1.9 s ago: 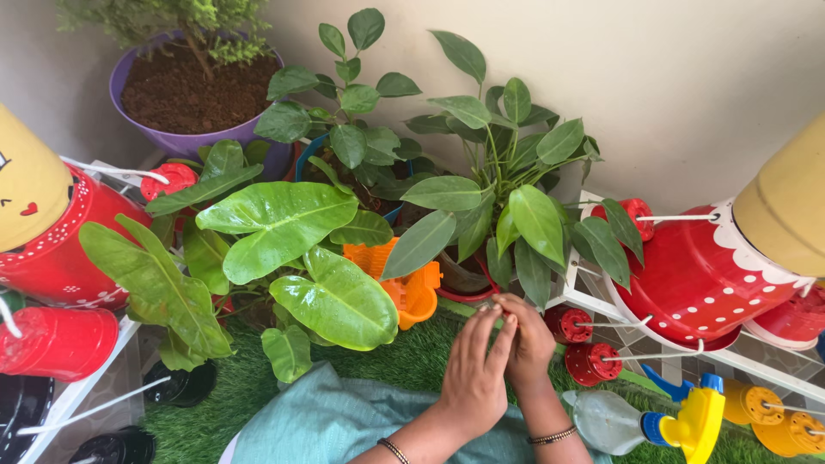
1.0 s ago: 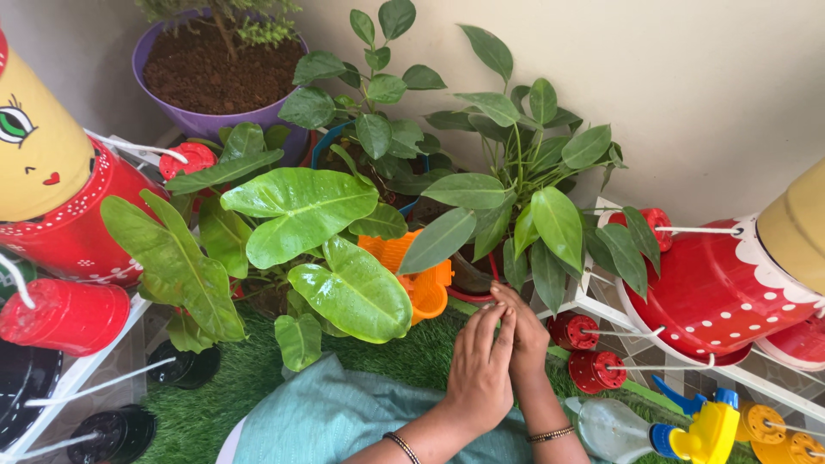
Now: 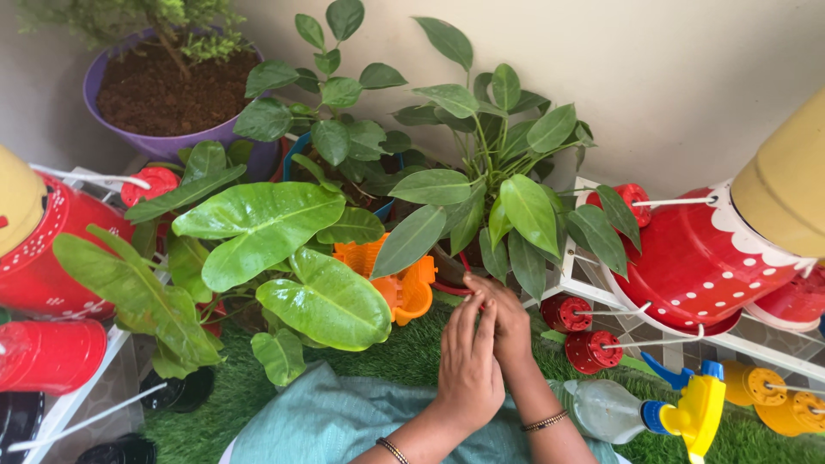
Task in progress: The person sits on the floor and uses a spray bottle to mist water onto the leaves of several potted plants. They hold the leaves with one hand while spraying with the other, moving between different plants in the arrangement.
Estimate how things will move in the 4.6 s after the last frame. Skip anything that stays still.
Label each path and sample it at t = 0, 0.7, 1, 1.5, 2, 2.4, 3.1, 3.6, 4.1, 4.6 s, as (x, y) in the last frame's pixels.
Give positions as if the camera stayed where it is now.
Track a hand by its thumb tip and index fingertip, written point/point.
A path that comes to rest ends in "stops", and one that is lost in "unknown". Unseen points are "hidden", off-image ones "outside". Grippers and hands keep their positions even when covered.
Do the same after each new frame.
left hand: (488, 352)/(487, 300) (506, 359)/(506, 321) (500, 353)/(496, 310) (491, 344)/(492, 314) (479, 327)/(480, 315) (480, 328)/(477, 314) (483, 334)/(489, 307) (496, 349)/(503, 301) (489, 347)/(500, 303) (472, 343)/(490, 313)
right hand: (474, 302)/(471, 280) (485, 313)/(485, 291) (479, 309)/(479, 287) (487, 313)/(481, 289) (476, 319)/(470, 292) (480, 321)/(476, 293) (493, 312)/(490, 289) (501, 306)/(498, 281) (496, 307)/(493, 285) (489, 315)/(488, 295)

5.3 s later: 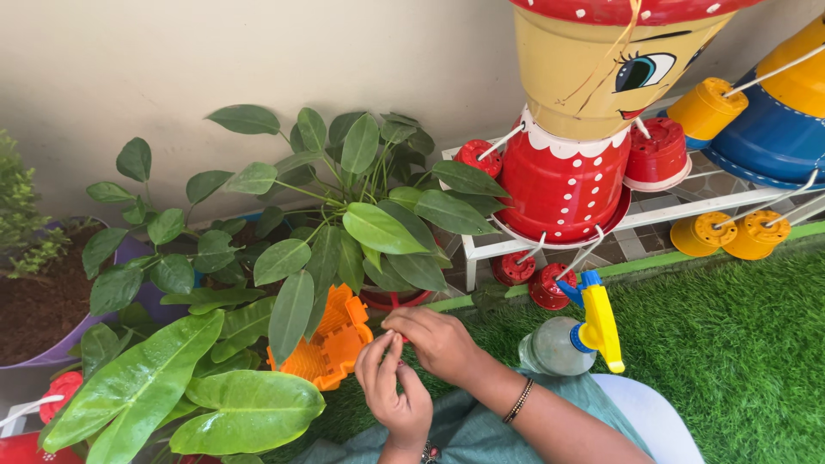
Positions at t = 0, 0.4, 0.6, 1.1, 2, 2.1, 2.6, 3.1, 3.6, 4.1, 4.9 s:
clear spray bottle with yellow and blue trigger head: (569, 343) (569, 343) (569, 343) (569, 343) (569, 343) (569, 343) (562, 328) (483, 370) (450, 395) (444, 383) (441, 392)
left hand: (400, 363)/(398, 336) (403, 357)/(394, 337) (406, 361)/(397, 342) (394, 358)/(384, 340) (400, 346)/(381, 325) (398, 347)/(380, 324) (382, 346)/(369, 326) (393, 328)/(388, 301) (382, 314)/(386, 279) (368, 316)/(378, 280) (359, 315)/(367, 277)
right hand: (402, 334)/(390, 320) (398, 337)/(386, 322) (401, 341)/(390, 328) (399, 351)/(382, 331) (560, 410)/(639, 429) (598, 383)/(703, 378) (541, 317)/(564, 265) (458, 363)/(462, 307) (425, 394)/(417, 340) (418, 378)/(411, 333) (416, 390)/(406, 341)

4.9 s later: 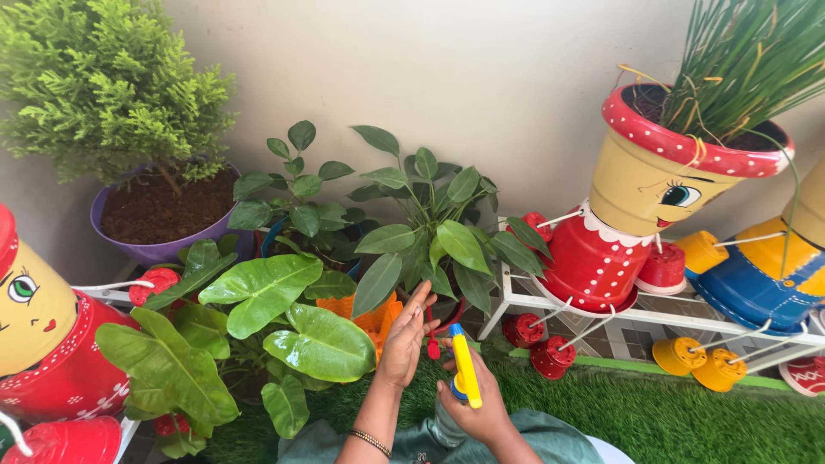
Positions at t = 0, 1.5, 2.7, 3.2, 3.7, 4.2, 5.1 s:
clear spray bottle with yellow and blue trigger head: (460, 397) (478, 415) (519, 419) (513, 418) (493, 421) (489, 417) (484, 418)
left hand: (419, 310)/(428, 285) (395, 338)/(391, 316) (465, 308)/(473, 296) (456, 320)/(470, 310) (429, 320)/(453, 303) (419, 317)/(444, 297) (420, 319)/(442, 300)
right hand: (441, 388)/(447, 343) (457, 396)/(478, 352) (502, 398)/(516, 359) (492, 395)/(498, 362) (468, 398)/(475, 364) (465, 393)/(474, 360) (460, 399)/(466, 367)

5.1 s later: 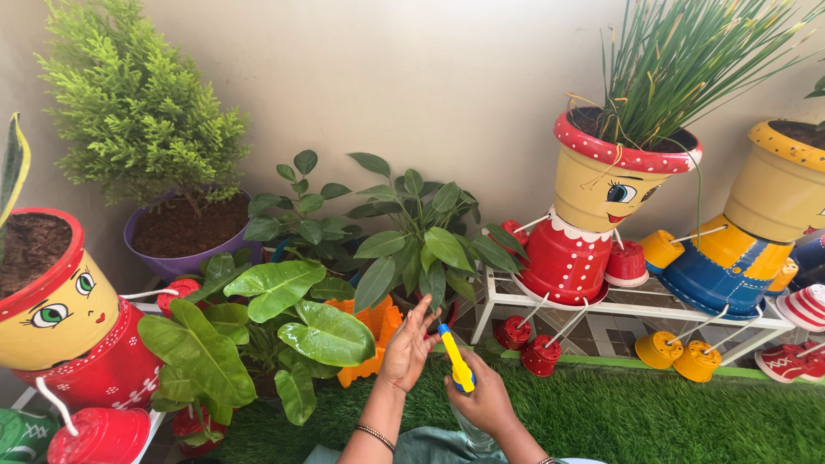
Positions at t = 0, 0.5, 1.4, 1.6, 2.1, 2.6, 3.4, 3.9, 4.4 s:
clear spray bottle with yellow and blue trigger head: (468, 397) (457, 401) (434, 398) (434, 397) (430, 401) (435, 396) (438, 392) (437, 395) (447, 383)
left hand: (409, 313)/(428, 298) (396, 309)/(392, 295) (390, 313)/(377, 301) (391, 313)/(378, 300) (387, 306)/(372, 294) (384, 303)/(370, 293) (385, 320)/(378, 313) (394, 300)/(367, 275) (365, 272)/(373, 250)
right hand: (446, 381)/(451, 354) (434, 383)/(442, 348) (413, 379)/(422, 345) (413, 379)/(417, 351) (410, 382)/(414, 352) (416, 377)/(422, 347) (420, 369)/(429, 341) (420, 374)/(434, 337) (424, 361)/(430, 328)

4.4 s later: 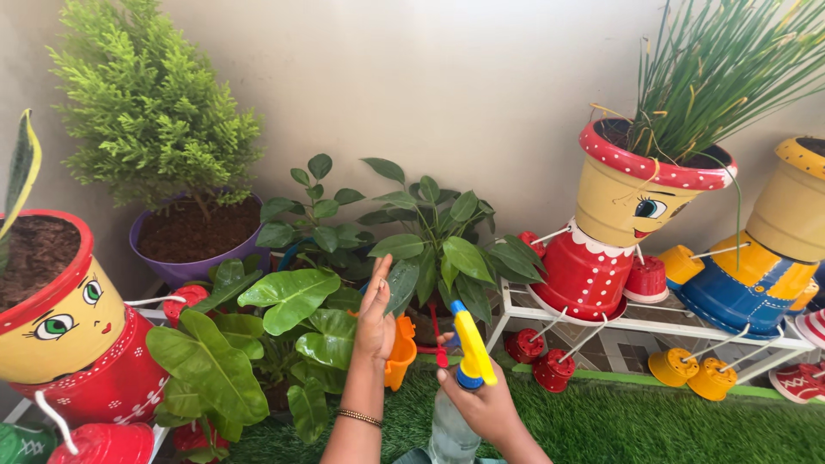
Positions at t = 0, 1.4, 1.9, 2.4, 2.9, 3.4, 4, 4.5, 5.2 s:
clear spray bottle with yellow and blue trigger head: (462, 398) (455, 399) (478, 397) (489, 397) (511, 407) (508, 414) (495, 417) (490, 419) (486, 416)
left hand: (381, 282)/(388, 259) (392, 300)/(398, 277) (392, 300)/(396, 278) (422, 305)/(392, 272) (480, 343)/(472, 308) (481, 344)/(467, 306) (471, 342)/(464, 308) (460, 338)/(451, 306) (453, 334)/(446, 308)
right hand: (439, 374)/(444, 341) (433, 370)/(444, 341) (457, 360)/(472, 335) (468, 365)/(484, 340) (487, 376)/(502, 350) (483, 388)/(498, 364) (472, 393)/(488, 361) (466, 397)/(482, 363) (464, 396)/(479, 364)

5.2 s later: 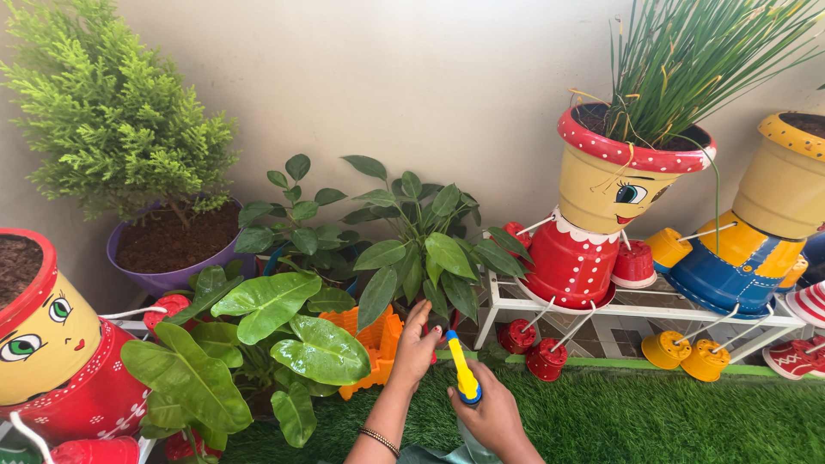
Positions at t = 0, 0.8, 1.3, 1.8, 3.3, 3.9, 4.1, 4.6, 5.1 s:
clear spray bottle with yellow and blue trigger head: (473, 411) (449, 395) (471, 390) (483, 394) (511, 380) (463, 373) (452, 366) (446, 354) (428, 359)
left hand: (438, 329)/(430, 303) (421, 327)/(409, 299) (425, 326)/(419, 299) (446, 336)/(446, 309) (468, 356)/(469, 323) (450, 336)/(465, 325) (439, 330)/(460, 327) (392, 306)/(389, 291) (395, 308)/(391, 293)
right hand: (450, 392)/(465, 359) (425, 377)/(438, 344) (453, 363)/(465, 339) (468, 364)/(480, 344) (489, 340)/(504, 317) (436, 336)/(447, 309) (424, 330)/(438, 305) (417, 318)/(434, 296) (396, 324)/(410, 299)

